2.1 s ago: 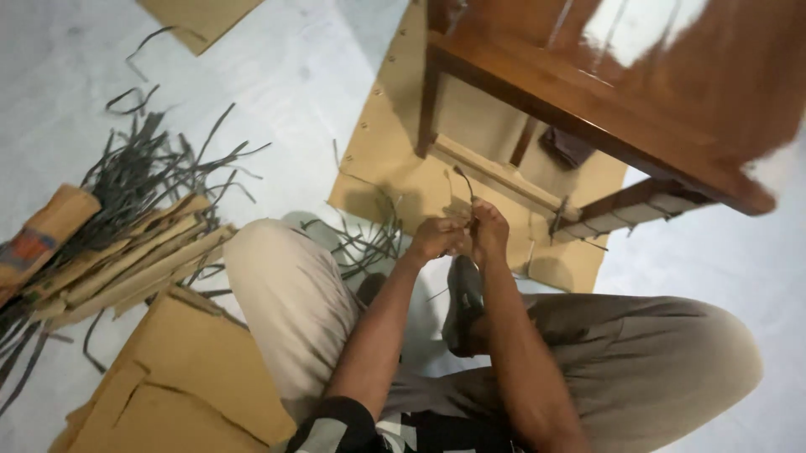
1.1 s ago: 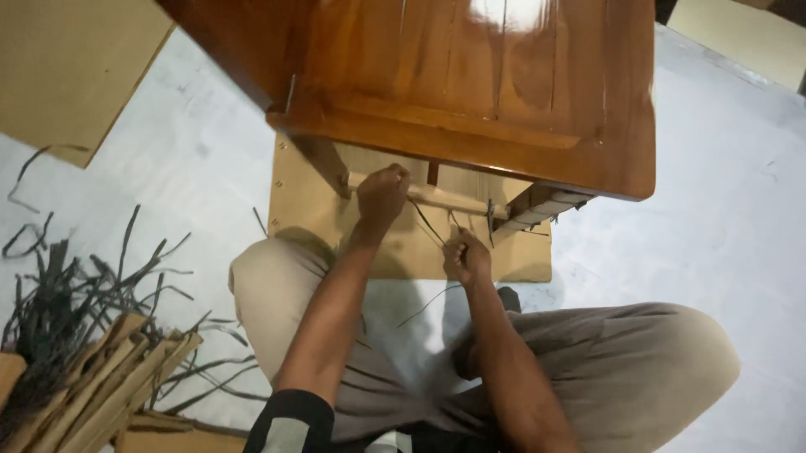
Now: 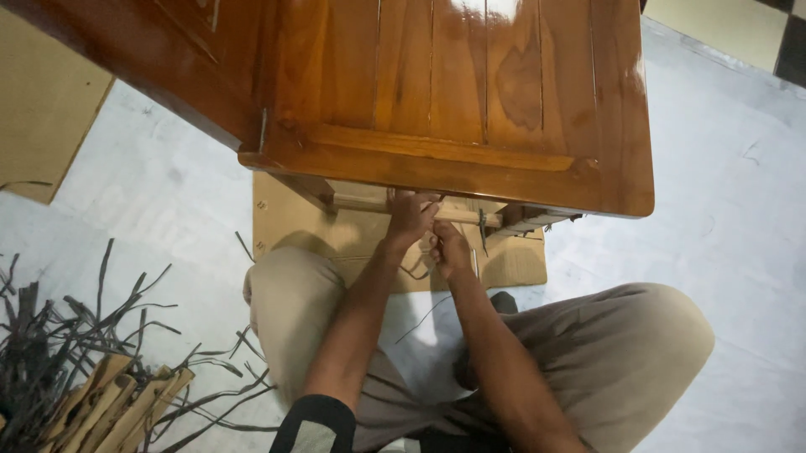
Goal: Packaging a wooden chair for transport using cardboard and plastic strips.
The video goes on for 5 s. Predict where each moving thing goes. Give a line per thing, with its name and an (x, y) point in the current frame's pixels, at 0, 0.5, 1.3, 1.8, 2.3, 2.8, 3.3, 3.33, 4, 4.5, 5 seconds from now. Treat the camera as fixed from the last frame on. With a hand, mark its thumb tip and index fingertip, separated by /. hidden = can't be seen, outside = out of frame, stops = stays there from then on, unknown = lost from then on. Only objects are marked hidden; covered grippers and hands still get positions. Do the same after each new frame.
black plastic strip: (422, 267) (436, 229) (445, 209) (443, 215) (442, 214) (441, 210) (445, 214) (446, 214) (451, 214) (445, 214) (443, 208)
left hand: (435, 207)/(436, 200) (438, 207)/(439, 204) (441, 206)/(442, 204) (448, 203)/(439, 209) (441, 196)/(445, 197) (442, 206)/(444, 204) (444, 214)/(448, 212) (444, 214)/(448, 212) (440, 215)/(447, 209) (433, 222)/(456, 197) (434, 207)/(433, 206)
right hand: (439, 227)/(436, 223) (446, 219)/(442, 234) (475, 207)/(457, 220) (436, 224)/(438, 224) (438, 224)/(436, 229) (442, 231)/(437, 228) (445, 228)/(444, 228) (445, 228)/(444, 227) (452, 217)/(461, 224) (445, 220)/(444, 226) (449, 215)/(450, 223)

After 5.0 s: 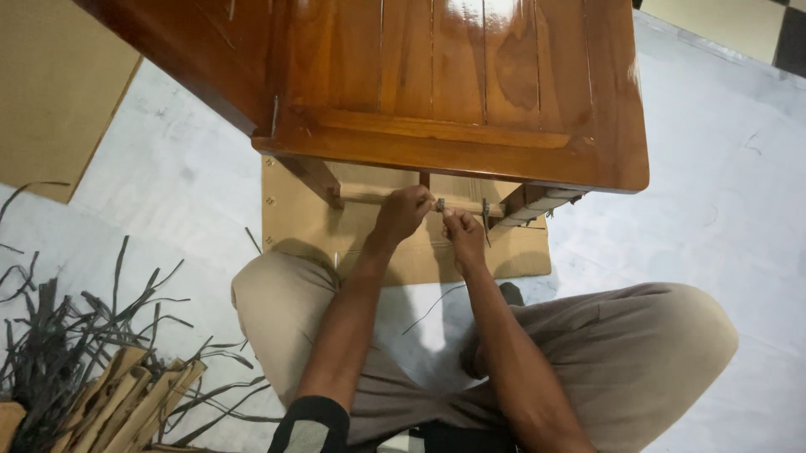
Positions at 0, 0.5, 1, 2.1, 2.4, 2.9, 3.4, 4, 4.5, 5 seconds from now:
left hand: (431, 205)/(430, 204) (418, 189)/(414, 189) (422, 192)/(420, 189) (432, 212)/(439, 201) (433, 211)/(434, 207) (434, 211)/(435, 207) (433, 210)/(434, 205) (432, 207)/(430, 200) (430, 211)/(437, 205) (428, 205)/(433, 202)

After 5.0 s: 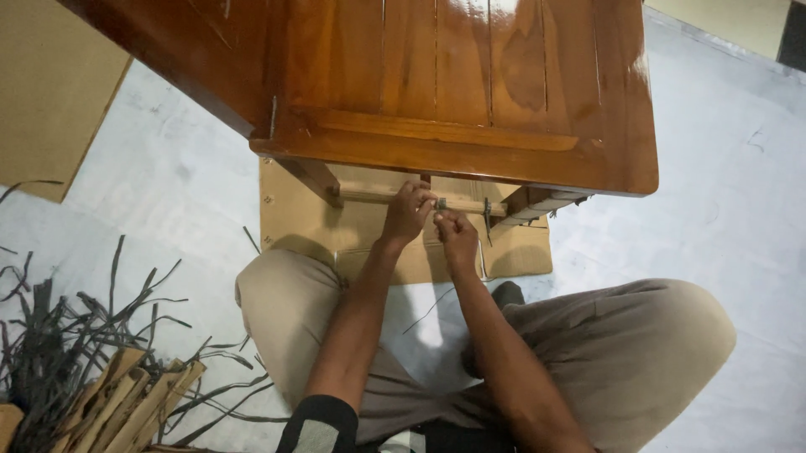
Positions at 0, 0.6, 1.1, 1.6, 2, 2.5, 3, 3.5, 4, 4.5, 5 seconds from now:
black plastic strip: (441, 204) (437, 205) (437, 205) (460, 217) stops
left hand: (430, 203)/(435, 200) (428, 199)/(431, 198) (428, 198)/(432, 196) (412, 200)/(425, 187) (390, 221)/(402, 213) (360, 290)/(354, 281) (331, 330)/(331, 326) (306, 315)/(309, 307) (299, 318)/(285, 304) (266, 295)/(257, 285) (271, 303)/(266, 293)
right hand: (439, 218)/(442, 216) (440, 230)/(442, 236) (440, 234)/(442, 241) (438, 254)/(440, 255) (429, 268)/(433, 266) (392, 287)/(391, 288) (356, 313)/(360, 308) (360, 316)/(364, 310) (361, 318)/(367, 310) (348, 292)/(350, 292) (314, 302)/(310, 289)

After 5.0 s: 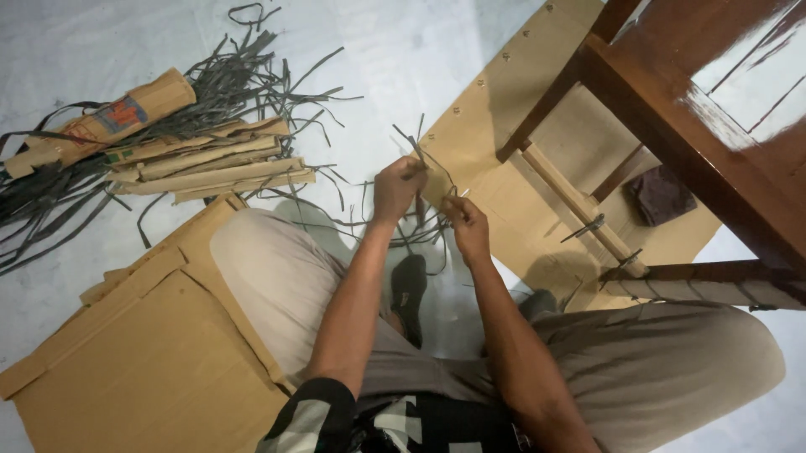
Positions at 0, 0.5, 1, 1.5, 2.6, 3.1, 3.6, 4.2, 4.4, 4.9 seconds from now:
black plastic strip: (419, 189) (433, 195) (426, 192) (515, 209) (512, 228) (505, 233) (523, 219) (536, 206) (543, 198) (553, 190)
left hand: (426, 177)/(427, 169) (433, 173)/(430, 169) (417, 149)/(413, 149) (517, 206)/(516, 204) (547, 194)/(546, 196) (550, 195)/(551, 195) (553, 190)/(548, 189) (548, 199)/(547, 195) (550, 193)/(546, 191) (555, 189)/(550, 189)
right hand: (446, 203)/(447, 196) (431, 216)/(435, 216) (435, 253)/(444, 250) (515, 217)/(517, 205) (550, 204)/(546, 211) (538, 208)/(538, 206) (538, 213)/(537, 206) (539, 215)/(532, 213) (557, 203)/(544, 208) (569, 186)/(560, 189)

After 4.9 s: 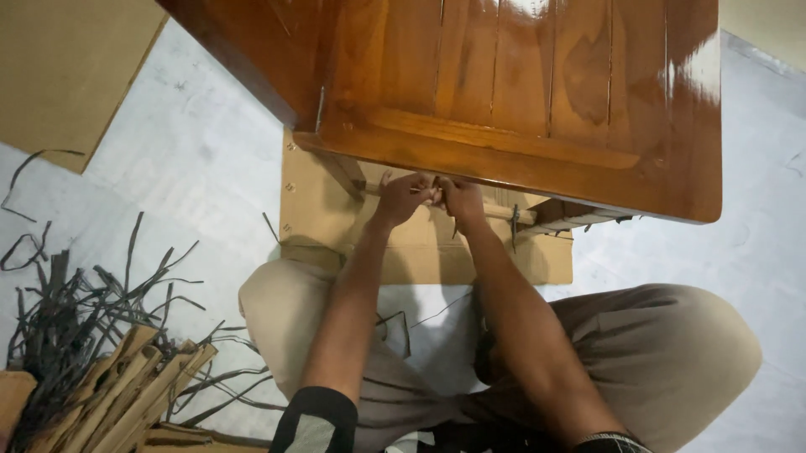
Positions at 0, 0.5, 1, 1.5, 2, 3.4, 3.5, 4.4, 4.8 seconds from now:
black plastic strip: (431, 191) (438, 193) (428, 207) (429, 211) (432, 216) (437, 207) stops
left hand: (431, 191)/(428, 191) (435, 188)/(434, 187) (436, 193)/(434, 188) (434, 191)/(436, 184) (435, 201)/(434, 196) (438, 207)/(438, 204) (438, 206)/(438, 202) (433, 195)/(436, 189) (435, 204)/(434, 198)
right hand: (443, 179)/(437, 186) (463, 183)/(444, 195) (422, 222)/(430, 216) (434, 221)/(431, 224) (432, 230)/(438, 226) (445, 207)/(446, 211) (445, 204)/(454, 210) (441, 212)/(440, 212) (443, 211)/(445, 210)

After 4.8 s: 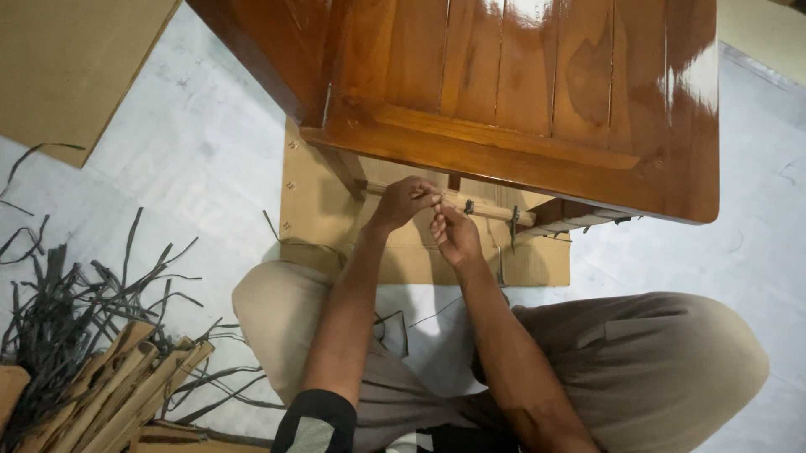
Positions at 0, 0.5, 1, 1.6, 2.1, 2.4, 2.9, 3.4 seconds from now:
left hand: (435, 201)/(434, 195) (424, 191)/(424, 184) (416, 183)/(416, 178) (422, 187)/(422, 180) (434, 193)/(430, 189) (428, 199)/(436, 190) (428, 202)/(431, 197) (430, 199)/(431, 195)
right hand: (443, 208)/(445, 207) (441, 212)/(442, 215) (437, 220)/(436, 226) (435, 214)/(441, 216) (432, 202)/(433, 202) (434, 198)/(432, 204) (441, 197)/(446, 199) (437, 202)/(437, 204)

